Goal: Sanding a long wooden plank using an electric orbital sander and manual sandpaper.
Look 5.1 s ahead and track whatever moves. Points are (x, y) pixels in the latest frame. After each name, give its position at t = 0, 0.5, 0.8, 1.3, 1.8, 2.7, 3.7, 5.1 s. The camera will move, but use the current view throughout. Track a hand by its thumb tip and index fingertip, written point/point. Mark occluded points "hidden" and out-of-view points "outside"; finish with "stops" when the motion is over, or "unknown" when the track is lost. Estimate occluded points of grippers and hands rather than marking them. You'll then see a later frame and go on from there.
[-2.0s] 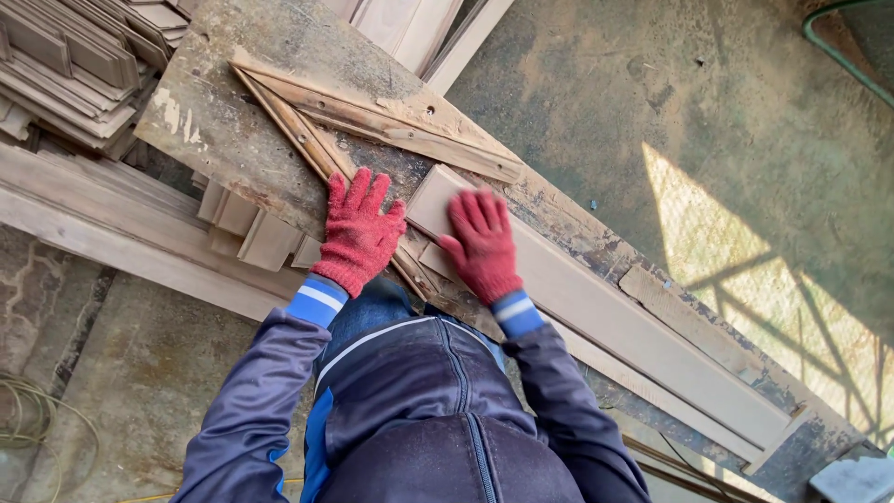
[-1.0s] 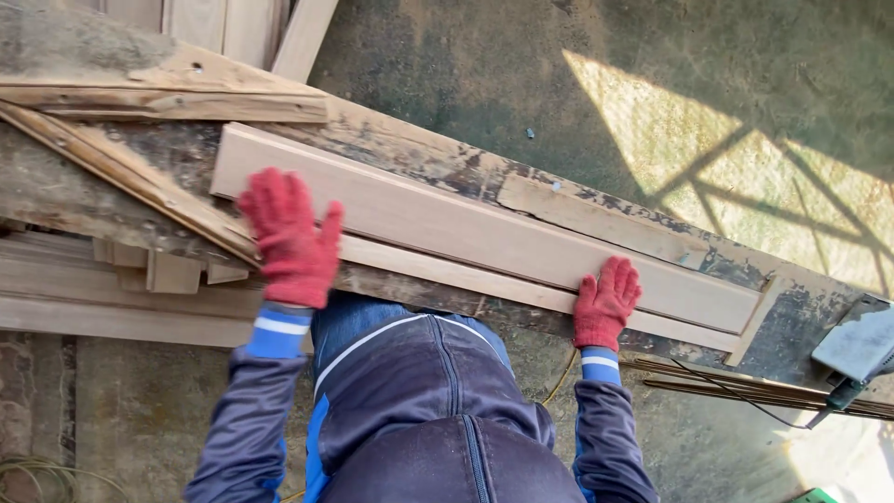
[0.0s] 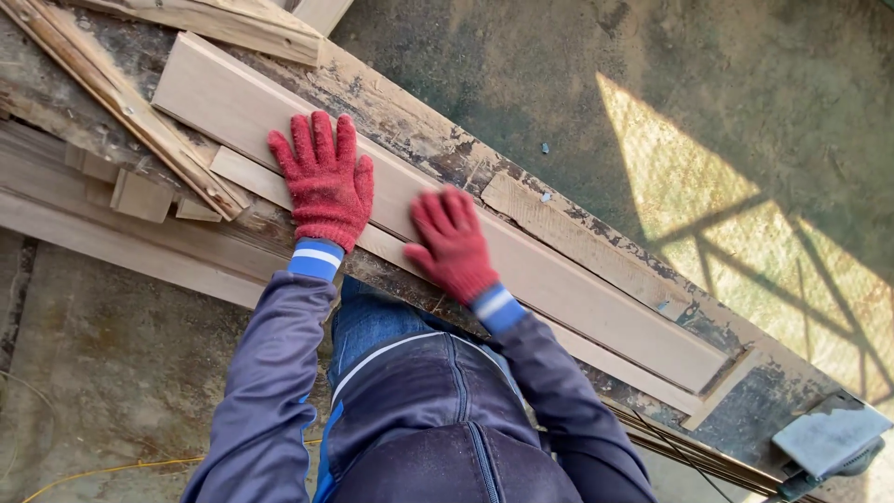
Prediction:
left hand: (368, 160)/(344, 120) (369, 158)/(346, 116) (371, 157)/(348, 114) (375, 156)/(350, 115) (376, 158)/(351, 118) (379, 154)/(352, 110) (377, 156)/(351, 113) (352, 156)/(327, 111)
right hand: (402, 258)/(415, 207) (573, 317)/(604, 290) (449, 275)/(477, 228) (488, 291)/(506, 255) (525, 302)/(551, 274) (500, 288)/(519, 261) (472, 264)/(483, 238) (613, 292)/(645, 282)

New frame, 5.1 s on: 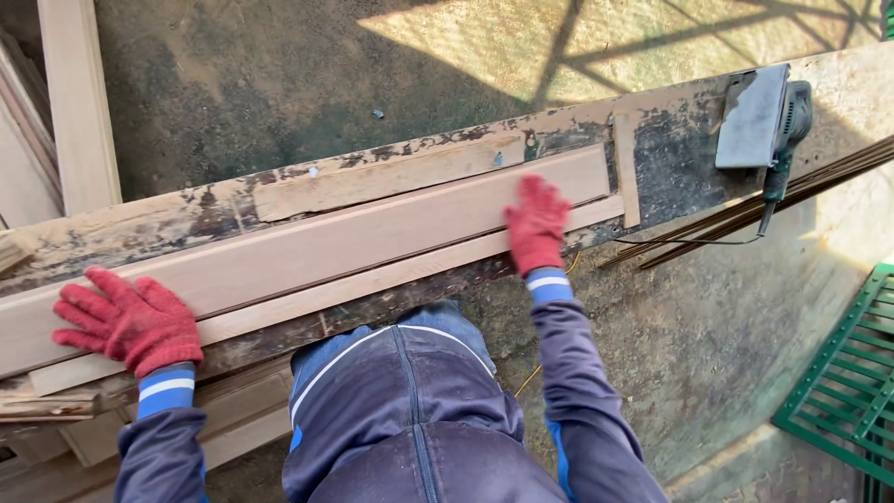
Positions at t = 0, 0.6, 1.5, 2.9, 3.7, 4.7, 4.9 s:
long pale wooden plank: (310, 254) (310, 254) (310, 254) (310, 254) (310, 254) (385, 231) (397, 229)
blue-grey piece of sandpaper: hidden hidden (458, 221) (633, 179) (637, 154) (521, 262) (516, 258)
left hand: (155, 278)/(94, 264) (414, 197)/(366, 175) (427, 188)/(387, 162) (416, 189)/(375, 170) (420, 186)/(388, 158) outside outside
right hand: (503, 208)/(523, 178) (562, 208)/(579, 173) (465, 256)/(448, 239) (633, 177)/(639, 164) (630, 161)/(642, 162) (529, 254)/(532, 250) (514, 254)/(520, 262)

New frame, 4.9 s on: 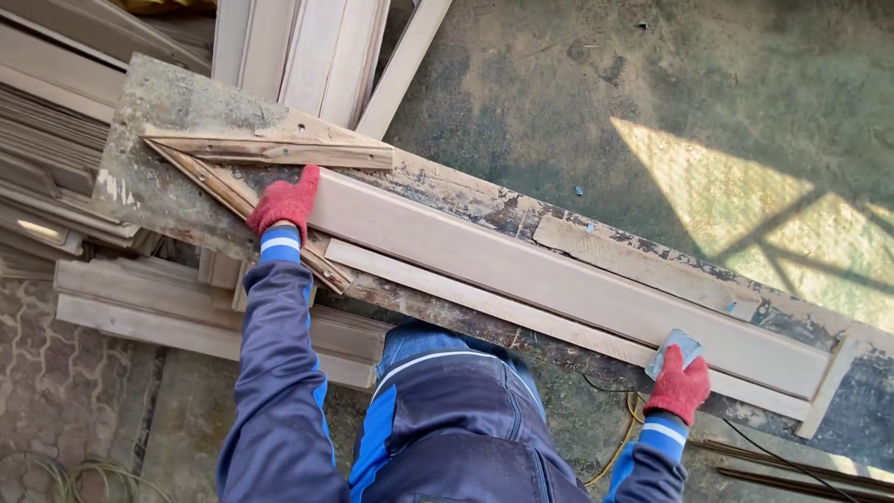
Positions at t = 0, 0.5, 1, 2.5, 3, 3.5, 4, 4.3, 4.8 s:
long pale wooden plank: (556, 282) (536, 278) (538, 284) (533, 261) (533, 270) (532, 271) (522, 258) (519, 268) (539, 279)
blue-grey piece of sandpaper: (675, 355) (730, 355) (348, 236) (460, 234) (381, 216) (439, 245) (402, 214) (394, 214) (513, 272)
left hand: (310, 166)/(285, 197) (271, 181)/(287, 152) (272, 184)/(303, 161) (246, 176)/(303, 173) (237, 181)/(304, 178) (230, 182)/(297, 178) (209, 176)/(282, 175) (240, 200)/(283, 176) (302, 219)/(304, 205)
right hand: (675, 349)/(675, 359) (707, 349)/(741, 342) (349, 251)/(364, 208) (419, 249)/(455, 217) (342, 253)/(362, 207) (403, 279)/(422, 238) (375, 256)/(394, 213) (358, 255)/(386, 205) (485, 285)/(530, 255)

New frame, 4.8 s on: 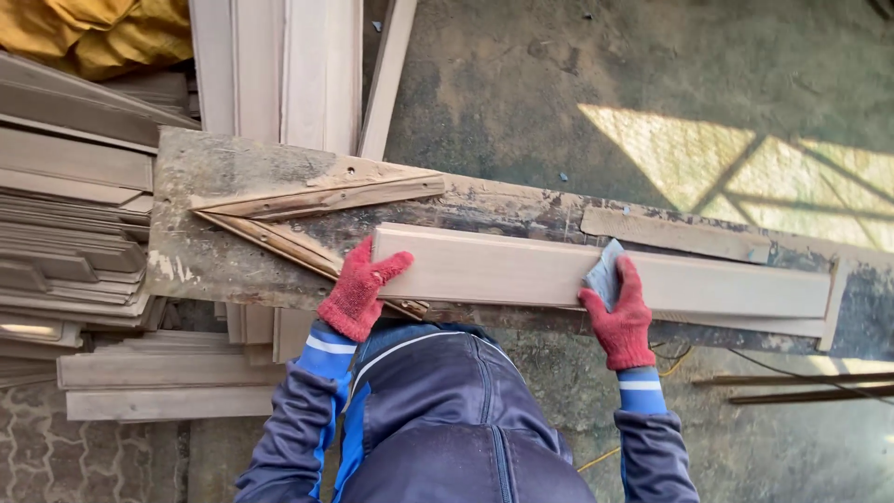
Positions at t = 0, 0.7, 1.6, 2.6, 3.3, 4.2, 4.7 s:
long pale wooden plank: (601, 277) (603, 287) (578, 290) (587, 287) (610, 271) (612, 274) (645, 267)
blue-grey piece of sandpaper: (605, 274) (523, 243) (477, 268) (438, 262) (531, 260) (711, 263) (694, 265)
left hand: (409, 250)/(400, 235) (410, 284)/(396, 247) (414, 293)/(402, 261) (413, 295)/(397, 255) (411, 283)/(385, 257) (416, 282)/(386, 251) (411, 239)/(421, 220)
right hand: (580, 290)/(618, 256) (519, 250)/(520, 239) (479, 279)/(475, 264) (449, 270)/(435, 258) (542, 265)/(534, 252) (711, 267)/(716, 248) (664, 276)/(672, 264)

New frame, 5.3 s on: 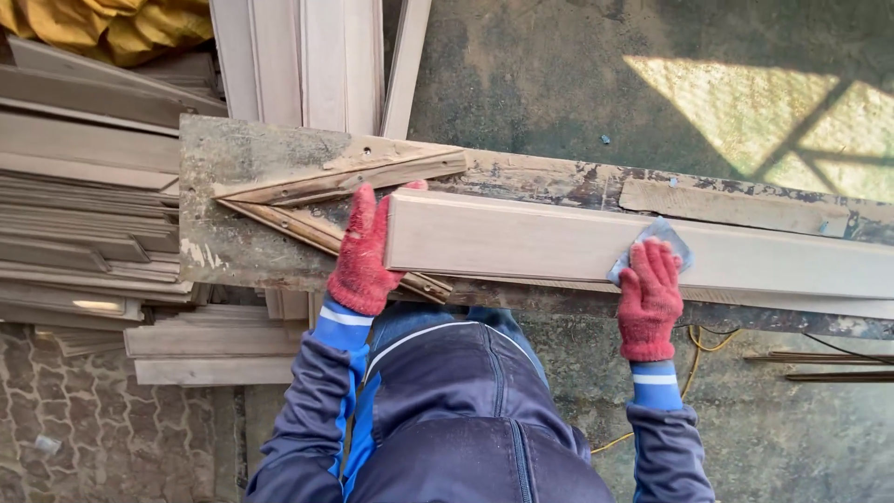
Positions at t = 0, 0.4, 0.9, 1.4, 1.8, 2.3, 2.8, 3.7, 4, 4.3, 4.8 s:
long pale wooden plank: (643, 251) (618, 249) (645, 235) (614, 256) (655, 247) (695, 230) stops
blue-grey piece of sandpaper: (651, 250) (423, 230) (414, 225) (636, 241) (712, 246) (661, 230) (616, 242) (776, 249) (738, 220) (764, 246) (760, 252)
left hand: (415, 233)/(414, 187) (378, 223)/(400, 191) (404, 257)/(398, 202) (355, 269)/(348, 270) (382, 275)/(349, 282) (580, 232)/(565, 206) (581, 234)/(565, 208) (583, 225)/(555, 199) (574, 218)/(535, 199) stops
right hand: (613, 269)/(624, 246) (398, 274)/(393, 257) (387, 279)/(384, 247) (618, 259)/(628, 252) (670, 259)/(691, 233) (633, 260)/(639, 230) (602, 274)/(600, 245) (729, 256)/(750, 236) (709, 246)/(716, 221) (747, 259)/(765, 234) (753, 262)/(759, 239)

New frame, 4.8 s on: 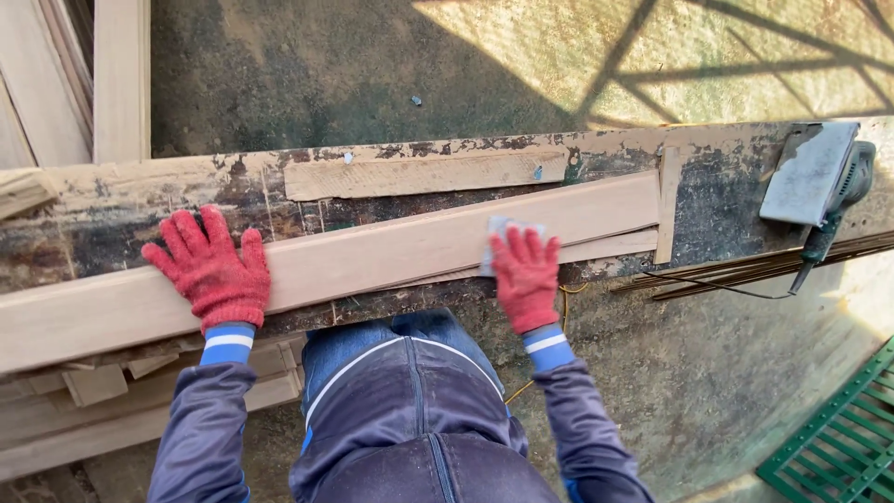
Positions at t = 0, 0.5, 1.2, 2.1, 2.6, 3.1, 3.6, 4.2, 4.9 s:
blue-grey piece of sandpaper: (508, 240) (475, 239) (469, 236) (480, 226) (471, 231) (491, 233) (453, 219) (566, 225) (440, 256)
right hand: (504, 251)/(505, 226) (465, 258)/(460, 231) (445, 256)/(442, 235) (460, 238)/(456, 222) (452, 243)/(450, 227) (474, 239)/(473, 226) (441, 237)/(442, 206) (556, 231)/(564, 206) (442, 271)/(433, 247)

